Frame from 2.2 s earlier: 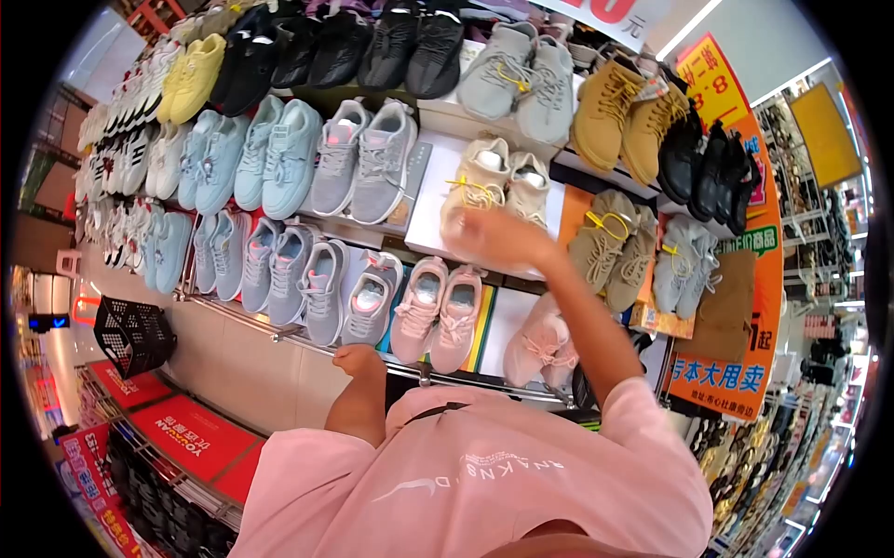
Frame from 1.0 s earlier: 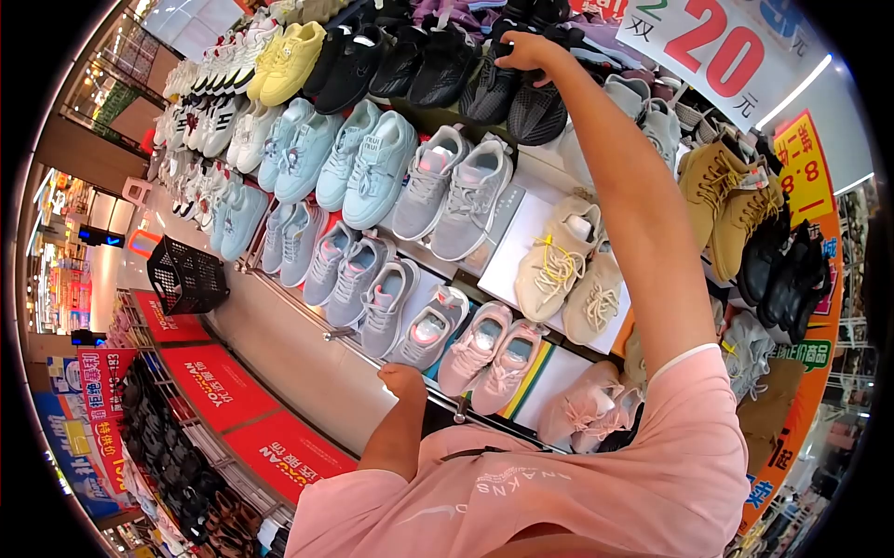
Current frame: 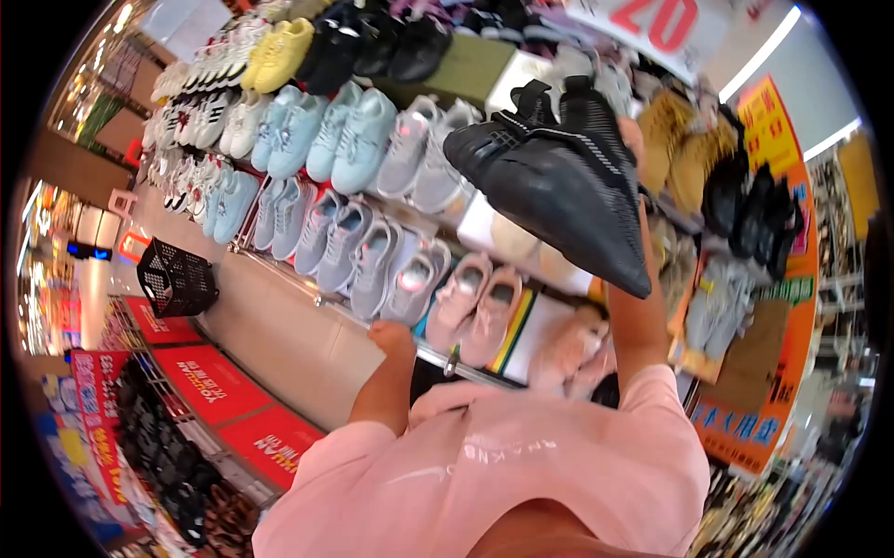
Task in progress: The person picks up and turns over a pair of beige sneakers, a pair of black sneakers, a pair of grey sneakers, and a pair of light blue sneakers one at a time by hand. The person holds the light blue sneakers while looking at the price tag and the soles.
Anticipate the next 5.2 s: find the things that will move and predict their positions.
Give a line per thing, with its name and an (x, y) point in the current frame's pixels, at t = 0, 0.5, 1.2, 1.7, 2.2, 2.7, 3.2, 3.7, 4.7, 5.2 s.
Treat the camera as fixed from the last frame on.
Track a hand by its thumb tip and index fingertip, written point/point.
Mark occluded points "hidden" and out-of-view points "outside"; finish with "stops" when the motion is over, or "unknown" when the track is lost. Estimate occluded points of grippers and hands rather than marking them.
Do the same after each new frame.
pair of black knit sneakers: (556, 179) (650, 391) (617, 390) (598, 389) (606, 395) (601, 394) (611, 400) (575, 376) (510, 391) (506, 401)
left hand: (373, 323)/(376, 325) (371, 320)/(378, 317) (391, 330)/(381, 333) (584, 413)/(598, 377) (573, 386)/(598, 360) (572, 385)/(567, 382) (556, 366)/(531, 309) (540, 366)/(504, 316) (515, 373)/(522, 346) (517, 368)/(524, 338)
right hand: (593, 123)/(590, 141) (634, 390)/(631, 389) (611, 387)/(622, 376) (592, 385)/(609, 370) (589, 390)/(610, 368) (588, 390)/(610, 366) (629, 397)/(638, 363) (602, 339)/(586, 330) (551, 428)/(545, 400) (568, 431)/(553, 414)

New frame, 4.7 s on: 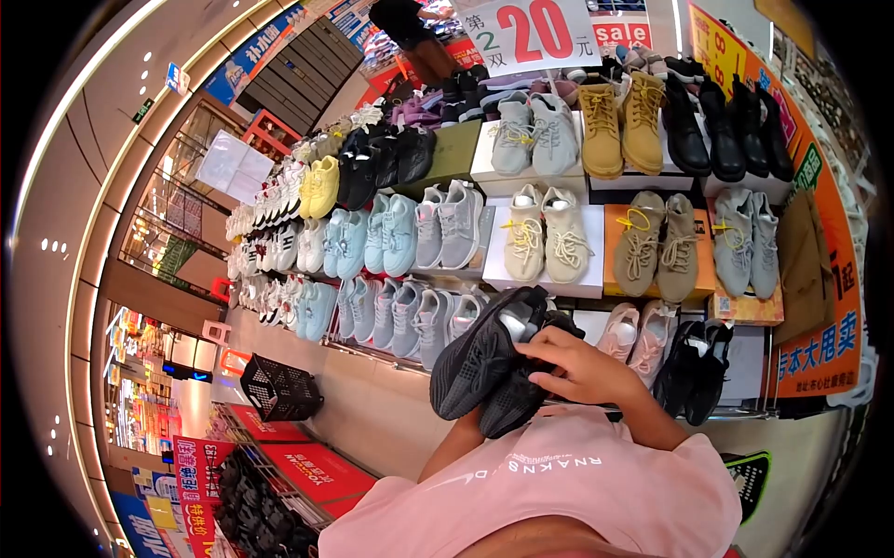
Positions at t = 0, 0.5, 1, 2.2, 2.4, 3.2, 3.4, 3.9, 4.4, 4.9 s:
pair of black knit sneakers: (503, 360) (509, 374) (520, 374) (531, 354) (516, 347) (465, 262) (439, 205) (444, 132) (454, 148) (456, 148)
left hand: (519, 355)/(532, 338) (523, 352)/(532, 332) (538, 349)/(543, 326) (488, 353)/(495, 333) (494, 358)/(498, 343) (432, 285)/(448, 276) (413, 225)/(426, 220) (421, 142)/(427, 153) (421, 160)/(425, 161) (445, 402)/(431, 401)
right hand: (538, 379)/(521, 353) (573, 391)/(544, 371) (585, 409)/(552, 363) (560, 333)/(555, 321) (551, 326)/(552, 311) (650, 291)/(653, 271) (662, 318)/(664, 306) (672, 362)/(674, 357) (656, 372)/(659, 374) (646, 382)/(649, 380)

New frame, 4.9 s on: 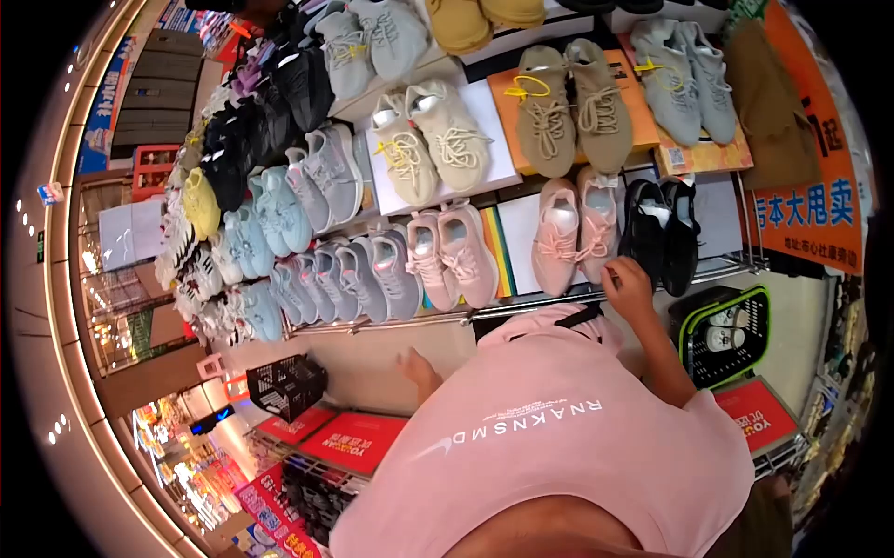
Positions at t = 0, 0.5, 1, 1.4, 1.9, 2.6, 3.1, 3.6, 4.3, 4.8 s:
left hand: (411, 346)/(399, 351) (454, 329)/(444, 327) (423, 327)/(440, 322) (390, 315)/(398, 310) (392, 316)/(399, 317) (390, 318)/(397, 318) (390, 319)/(397, 318) (388, 320)/(397, 319) (394, 314)/(400, 315) (395, 308)/(398, 311)
right hand: (606, 271)/(609, 269) (661, 235)/(683, 215) (661, 236)/(682, 217) (660, 236)/(679, 218) (660, 230)/(679, 214) (665, 229)/(685, 216) (663, 228)/(689, 211) (390, 308)/(378, 292) (351, 354)/(340, 343) (331, 336)/(330, 326)

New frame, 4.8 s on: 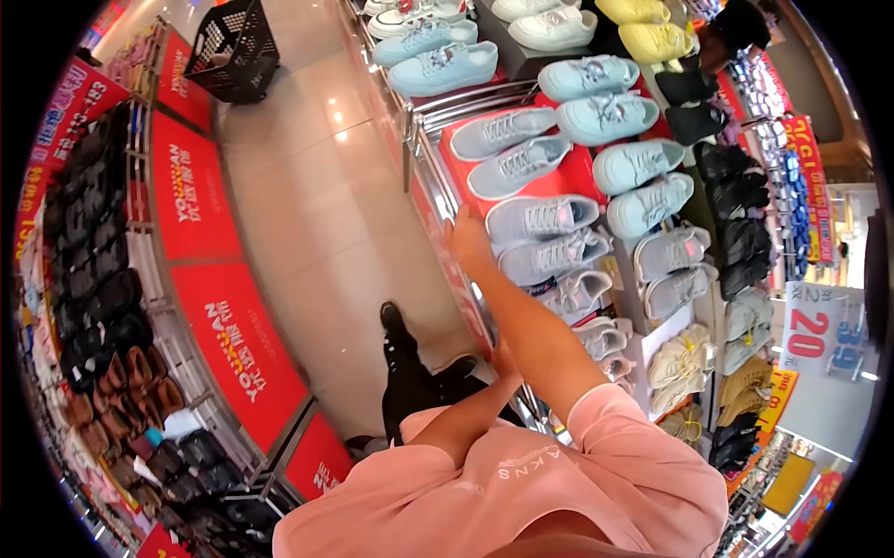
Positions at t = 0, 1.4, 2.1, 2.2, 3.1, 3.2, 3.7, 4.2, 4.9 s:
left hand: (529, 335)/(510, 323) (366, 407)/(376, 411) (379, 370)/(394, 373) (383, 363)/(399, 366) (473, 205)/(458, 190) (479, 218)/(465, 199) (440, 187)/(423, 160) (406, 205)/(400, 186) (506, 101)/(518, 74)
right hand: (447, 217)/(461, 212) (460, 220)/(467, 219) (456, 218)/(464, 220) (455, 217)/(463, 219) (451, 229)/(456, 217) (450, 232)/(456, 218) (448, 225)/(456, 222) (618, 88)/(653, 106) (622, 98)/(651, 104)

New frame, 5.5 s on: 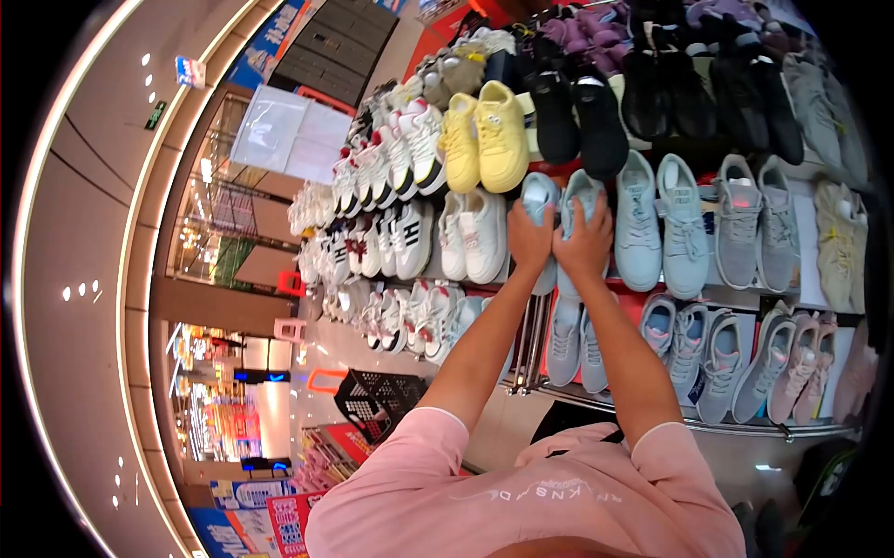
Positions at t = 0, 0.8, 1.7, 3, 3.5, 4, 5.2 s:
light blue sneaker with charm: (539, 223) (521, 244) (515, 462) (537, 521) (544, 544) (548, 543) (552, 511)
light blue sneaker with charm and price tag: (580, 226) (577, 229) (574, 242) (517, 535) (539, 539) (547, 538) (558, 487)
left hand: (552, 208)/(522, 200) (523, 231)/(491, 219) (497, 471)/(486, 464) (511, 557)/(514, 529) outside/(512, 556) outside/(518, 553) (519, 551)/(528, 521)
right hand: (564, 228)/(576, 198) (561, 228)/(577, 198) (553, 228)/(572, 196) (514, 556)/(483, 523) outside/(510, 538) (507, 546)/(514, 538) (532, 479)/(531, 479)

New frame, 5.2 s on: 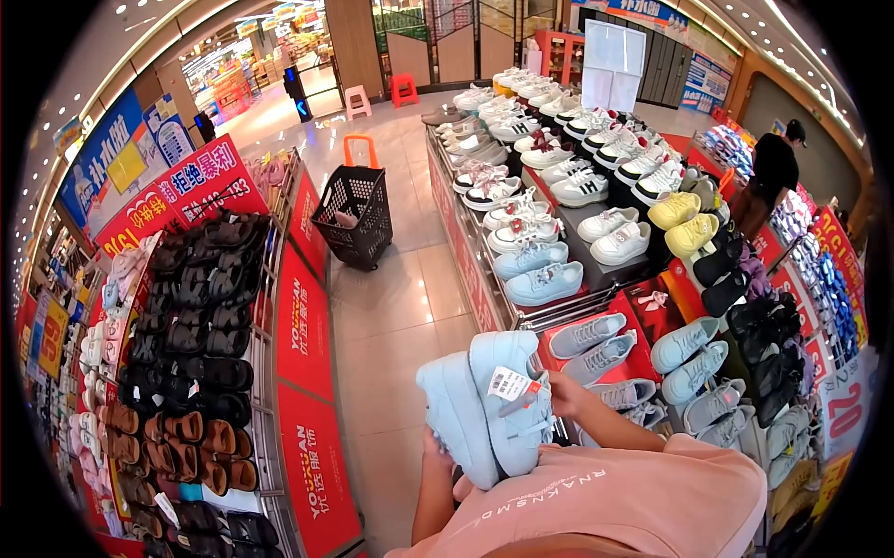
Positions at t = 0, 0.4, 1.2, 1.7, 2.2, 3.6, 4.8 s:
light blue sneaker with charm: (455, 416) (453, 409) (466, 401) (398, 361) (420, 369) (493, 438) (497, 431)
light blue sneaker with charm and price tag: (513, 399) (513, 389) (533, 377) (581, 296) (583, 332) (552, 412) (539, 398)
left hand: (420, 415)/(447, 401) (410, 409)/(438, 389) (428, 390)/(463, 375) (422, 378)/(364, 362) (433, 397)/(396, 360) (451, 423)/(463, 400) (486, 417)/(516, 415)
right hand: (535, 366)/(513, 370) (538, 359)/(501, 375) (559, 365)/(523, 352) (577, 327)/(609, 313) (577, 363)/(623, 306) (543, 397)/(522, 401) (572, 419)/(559, 389)

